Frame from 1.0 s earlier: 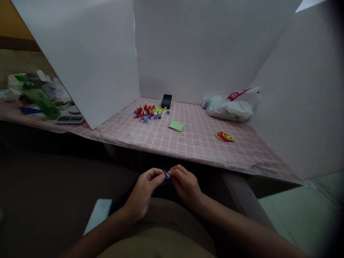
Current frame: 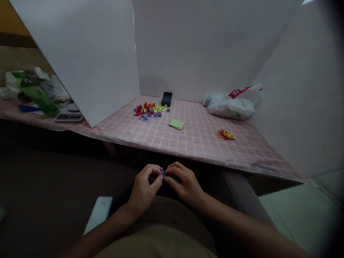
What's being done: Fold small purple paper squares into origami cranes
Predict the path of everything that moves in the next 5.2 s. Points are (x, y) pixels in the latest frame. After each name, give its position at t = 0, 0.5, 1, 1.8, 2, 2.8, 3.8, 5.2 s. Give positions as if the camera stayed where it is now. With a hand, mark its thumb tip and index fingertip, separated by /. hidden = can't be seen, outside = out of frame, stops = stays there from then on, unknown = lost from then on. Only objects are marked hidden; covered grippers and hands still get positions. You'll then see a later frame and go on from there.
left hand: (161, 174)/(162, 177) (162, 177)/(163, 179) (164, 176)/(163, 178) (166, 179)/(167, 176) (168, 181)/(167, 177) (165, 176)/(165, 173) (166, 180)/(165, 177) (165, 177)/(164, 175)
right hand: (166, 178)/(164, 177) (169, 174)/(167, 179) (169, 174)/(170, 179) (174, 172)/(168, 176) (174, 173)/(169, 176) (168, 174)/(166, 176) (166, 177)/(163, 178) (166, 178)/(166, 177)

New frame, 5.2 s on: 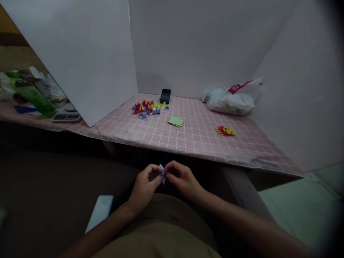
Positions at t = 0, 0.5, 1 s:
small purple origami crane: (163, 173) (165, 168) (165, 167)

